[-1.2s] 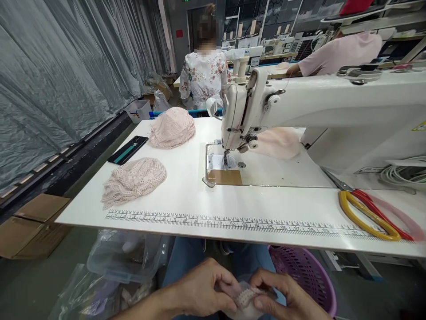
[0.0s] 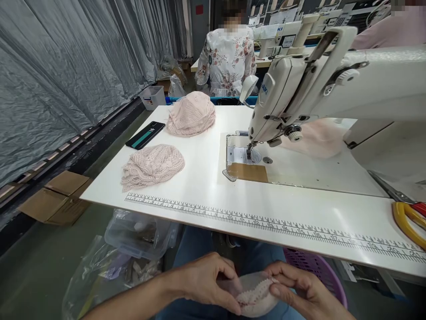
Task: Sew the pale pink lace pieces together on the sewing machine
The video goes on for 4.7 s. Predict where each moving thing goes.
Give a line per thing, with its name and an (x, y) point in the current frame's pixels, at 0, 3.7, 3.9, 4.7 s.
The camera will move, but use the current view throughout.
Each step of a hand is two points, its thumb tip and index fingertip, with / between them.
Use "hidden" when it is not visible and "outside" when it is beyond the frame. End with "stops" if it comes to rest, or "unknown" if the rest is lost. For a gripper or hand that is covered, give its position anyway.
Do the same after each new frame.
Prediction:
pale pink lace piece with sheer lining: (253, 296) (244, 311) (243, 310) (252, 315)
left hand: outside/(242, 304) (244, 314)/(241, 310) (243, 311)/(241, 309) (236, 316)/(240, 315)

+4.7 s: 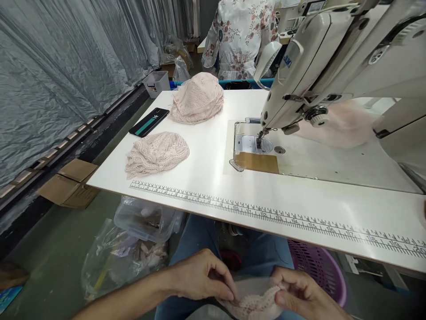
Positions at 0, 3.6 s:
pale pink lace piece with sheer lining: (254, 300) (274, 290)
left hand: (238, 301)/(242, 300) (280, 308)/(260, 297)
right hand: (275, 294)/(275, 302) outside

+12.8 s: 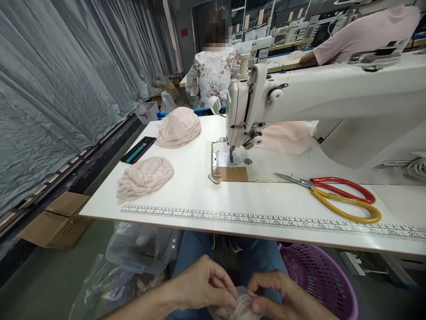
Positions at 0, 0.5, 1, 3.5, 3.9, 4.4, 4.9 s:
pale pink lace piece with sheer lining: (238, 307) (242, 301) (239, 297) (178, 122) (169, 123) stops
left hand: (241, 310)/(238, 305) (235, 310)/(239, 307) (233, 306)/(237, 305) (166, 125)/(160, 113) (163, 150)/(167, 142) (155, 172)/(156, 174) (151, 162)/(150, 167)
right hand: (252, 301)/(250, 297) (248, 283)/(259, 298) (255, 274)/(260, 292) (188, 97)/(192, 96) (183, 114)/(187, 113) (174, 174)/(178, 177) (167, 172)/(166, 179)

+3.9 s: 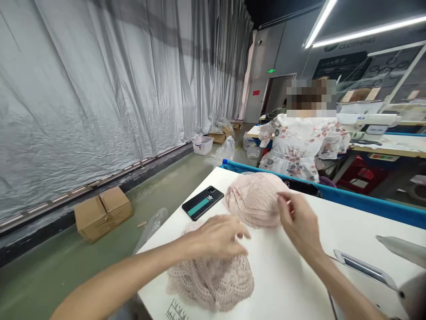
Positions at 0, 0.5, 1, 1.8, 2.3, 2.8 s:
pale pink lace piece: (212, 271) (216, 272) (210, 271) (211, 271) (204, 275) (207, 245)
left hand: (245, 238)/(252, 226) (230, 280)/(230, 285) (228, 256)/(220, 257) (231, 261)/(219, 257) (203, 211)/(198, 207) (182, 205)/(184, 205)
right hand: (283, 192)/(285, 190) (261, 306)/(262, 310) (249, 294)/(237, 295) (241, 295)/(235, 301) (385, 314)/(343, 287) unknown

